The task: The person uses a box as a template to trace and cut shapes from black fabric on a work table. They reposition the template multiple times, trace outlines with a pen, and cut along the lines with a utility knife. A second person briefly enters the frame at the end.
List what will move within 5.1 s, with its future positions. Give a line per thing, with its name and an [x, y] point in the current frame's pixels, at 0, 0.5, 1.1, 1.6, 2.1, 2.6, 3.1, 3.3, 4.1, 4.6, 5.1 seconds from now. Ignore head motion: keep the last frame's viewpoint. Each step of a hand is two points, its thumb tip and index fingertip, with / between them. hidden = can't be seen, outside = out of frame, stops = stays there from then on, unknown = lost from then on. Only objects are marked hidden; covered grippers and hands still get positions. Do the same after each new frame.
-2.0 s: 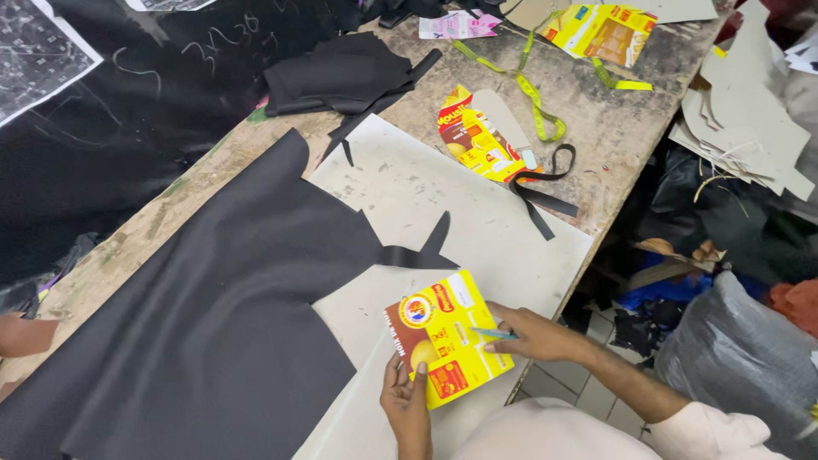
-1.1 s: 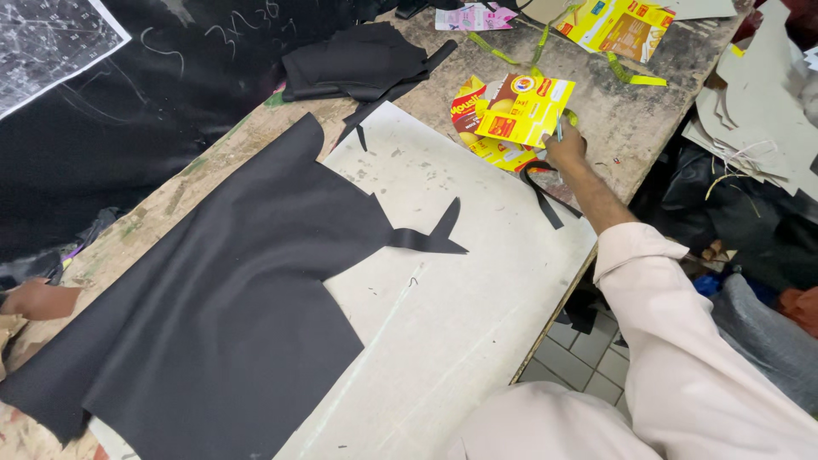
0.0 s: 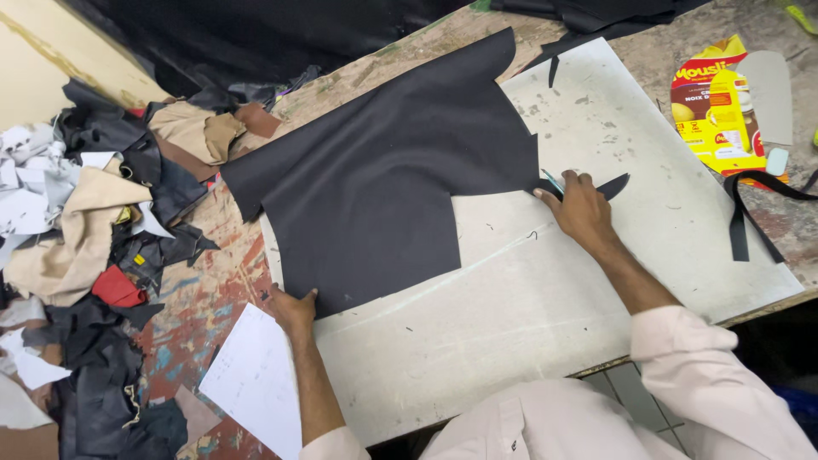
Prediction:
large black fabric sheet: [377, 179] [362, 192] [344, 189] [403, 251] [412, 244] [424, 234] stops
light blue utility knife: [552, 181] [520, 183] [488, 110] [544, 221] [500, 338] [494, 364] [455, 369] [450, 368] [474, 387] [502, 384] [805, 206]
left hand: [317, 286]/[271, 279] [266, 322]/[258, 314] [160, 317]/[120, 283] [291, 427]/[292, 404] [324, 412]/[310, 393] [362, 260]/[347, 222] [338, 167]/[323, 150] [331, 159]/[324, 155] [418, 285]/[401, 249] [401, 397]/[375, 365] [502, 416]/[487, 408]
right hand: [539, 196]/[567, 182] [499, 201]/[526, 203] [457, 126]/[472, 132] [532, 246]/[556, 237] [494, 343]/[501, 329] [497, 369]/[489, 349] [480, 375]/[455, 345] [468, 367]/[446, 344] [497, 387]/[472, 360] [518, 396]/[505, 363] [808, 216]/[815, 189]

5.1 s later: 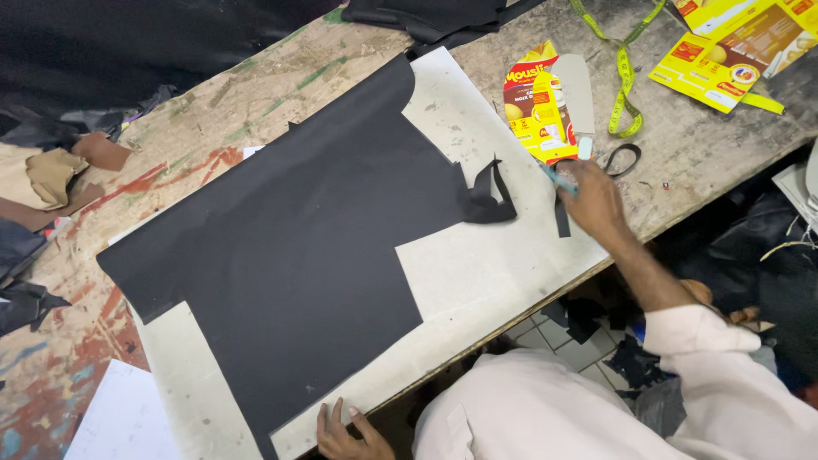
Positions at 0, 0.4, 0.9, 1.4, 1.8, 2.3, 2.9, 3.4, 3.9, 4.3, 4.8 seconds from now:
light blue utility knife: [559, 180] [615, 109] [628, 82] [453, 225] [312, 340] [364, 373] [368, 386] [370, 391] [369, 396] [403, 388] [408, 448]
pointed card template, yellow with a plain back: [551, 115] [551, 115] [589, 89] [525, 85] [368, 326] [372, 326] [378, 325] [388, 319] [387, 319] [433, 345] [412, 386]
left hand: [351, 407]/[339, 402] [484, 395]/[480, 382] [499, 403]/[498, 388] [408, 428]/[406, 414] [306, 419]/[282, 390] [284, 417]/[272, 384] [295, 412]/[275, 379] [295, 416]/[272, 383] [292, 422]/[259, 374] [285, 452]/[290, 446] outside
right hand: [561, 188]/[562, 166] [589, 123]/[623, 112] [595, 112]/[615, 101] [498, 165]/[493, 148] [323, 339]/[305, 332] [359, 373]/[349, 353] [368, 387]/[352, 362] [370, 392]/[351, 368] [368, 397]/[348, 373] [385, 390]/[383, 383] [387, 456]/[387, 444]

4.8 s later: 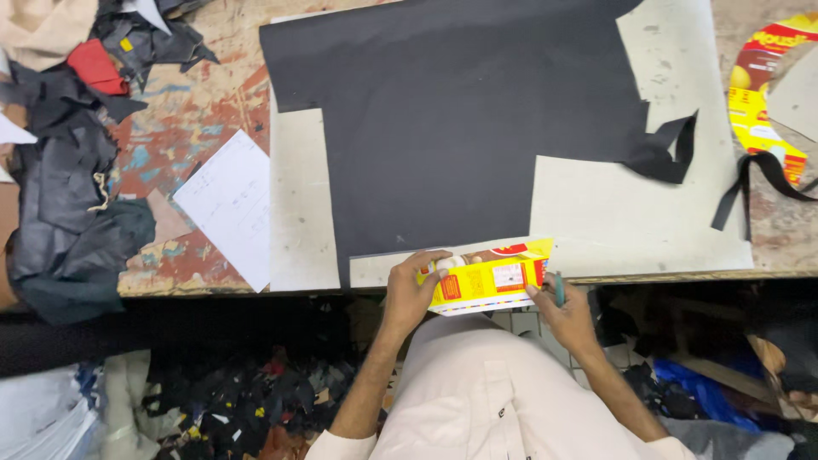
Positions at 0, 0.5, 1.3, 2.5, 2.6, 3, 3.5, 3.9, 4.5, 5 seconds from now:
light blue utility knife: [559, 289] [571, 269] [504, 281] [321, 214] [317, 213] [310, 203] [304, 202] stops
pointed card template, yellow with a plain back: [488, 277] [496, 269] [443, 254] [297, 191] [294, 188] [285, 177] [282, 175] [273, 170] stops
left hand: [441, 271]/[447, 252] [496, 305]/[500, 266] [437, 278]/[425, 258] [269, 236]/[266, 226] [272, 238]/[270, 228] [254, 215]/[252, 206] [250, 208]/[253, 198] [251, 206]/[253, 196] [253, 205]/[254, 195] [246, 203]/[247, 188]
right hand: [537, 285]/[532, 279] [544, 270]/[533, 269] [483, 293]/[482, 292] [310, 226]/[315, 202] [307, 224]/[312, 200] [302, 212]/[304, 192] [297, 210]/[299, 190] stops

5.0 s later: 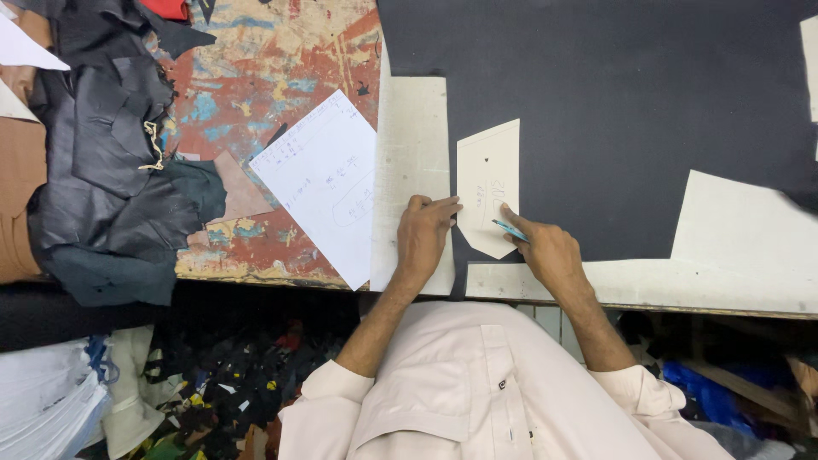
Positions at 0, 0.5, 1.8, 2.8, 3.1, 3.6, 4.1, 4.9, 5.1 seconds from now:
light blue utility knife: [511, 231] [513, 230] [510, 229] [504, 249] [493, 263] [468, 295] [410, 174] [426, 229] [430, 243]
pointed card template, yellow with a plain back: [488, 188] [488, 187] [487, 183] [471, 199] [460, 216] [451, 214] [438, 190] [452, 184] [447, 187]
left hand: [452, 224]/[459, 206] [457, 226]/[455, 201] [461, 184]/[491, 156] [449, 228]/[460, 185] [440, 247]/[469, 191] [453, 243]/[470, 195] [446, 215]/[444, 189] [457, 199]/[502, 153] [450, 205]/[502, 151]
right hand: [508, 239]/[507, 211] [511, 239]/[508, 210] [505, 239]/[505, 205] [488, 255]/[502, 221] [478, 272]/[491, 236] [469, 314]/[473, 289] [418, 192]/[419, 170] [416, 218]/[421, 207] [412, 268]/[412, 246]

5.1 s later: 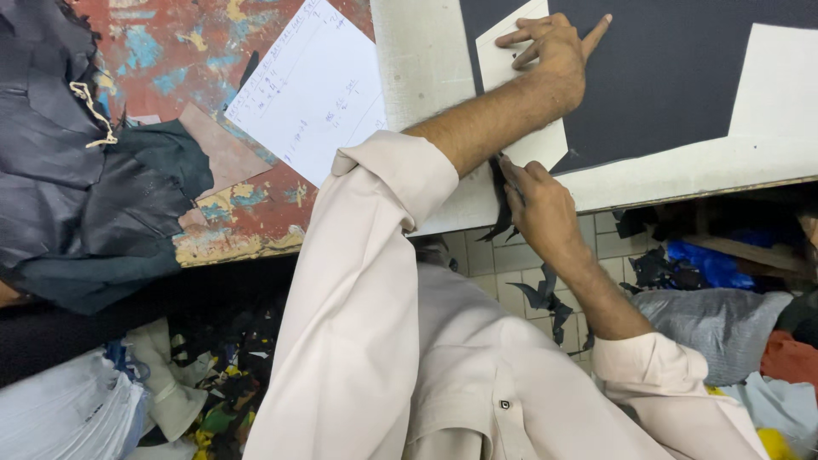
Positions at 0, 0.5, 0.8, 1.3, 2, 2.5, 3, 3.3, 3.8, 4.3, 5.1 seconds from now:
light blue utility knife: [525, 154] [541, 193] [564, 154] [618, 66] outside outside outside [628, 107] [637, 184] [687, 206] [732, 225]
pointed card template, yellow with a plain back: [521, 82] [524, 90] [527, 105] [530, 90] outside outside [552, 15] [568, 39] [573, 82] [574, 91] [576, 81]
thin black fabric offcut strip: [500, 198] [500, 198] [500, 198] [368, 123] [370, 112] stops
left hand: [529, 105]/[598, 16] [532, 126]/[599, 25] [534, 155]/[596, 29] [535, 105]/[542, 42] [531, 19]/outside outside [568, 81]/outside [580, 107]/outside [581, 154]/[589, 25] [582, 158]/[597, 37] [581, 150]/[598, 23]
right hand: [510, 189]/[506, 163] [563, 211]/[542, 187] [563, 249]/[541, 211] [626, 76]/[624, 50] outside outside outside [621, 115]/[630, 84] [651, 205]/[641, 185] [609, 192]/[597, 180] [661, 211]/[653, 188]

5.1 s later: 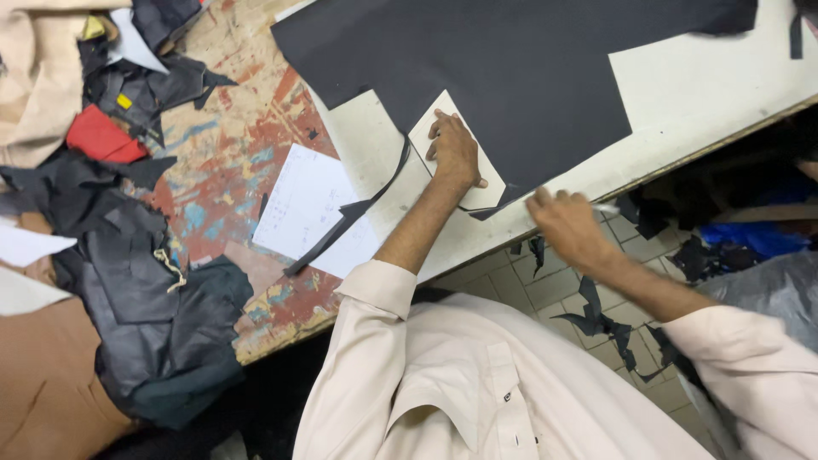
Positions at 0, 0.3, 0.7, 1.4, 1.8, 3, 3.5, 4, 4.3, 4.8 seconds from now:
light blue utility knife: [601, 210] [470, 213] [443, 161] [456, 210] [476, 162] [664, 175] outside outside outside outside
pointed card template, yellow with a plain back: [455, 153] [430, 141] [405, 119] [397, 113] [431, 122] outside outside outside outside outside
pointed black fabric cut-out: hidden hidden hidden hidden [424, 132] [634, 166] outside outside outside outside
left hand: [480, 193]/[452, 117] [452, 173]/[428, 104] [425, 151]/[405, 85] [417, 137]/[392, 73] [430, 104]/[409, 49] outside outside outside outside outside
right hand: [551, 216]/[537, 202] [471, 222]/[476, 204] [439, 161]/[451, 150] [460, 199]/[462, 194] [461, 171]/[481, 154] [672, 186]/[656, 168] outside unknown

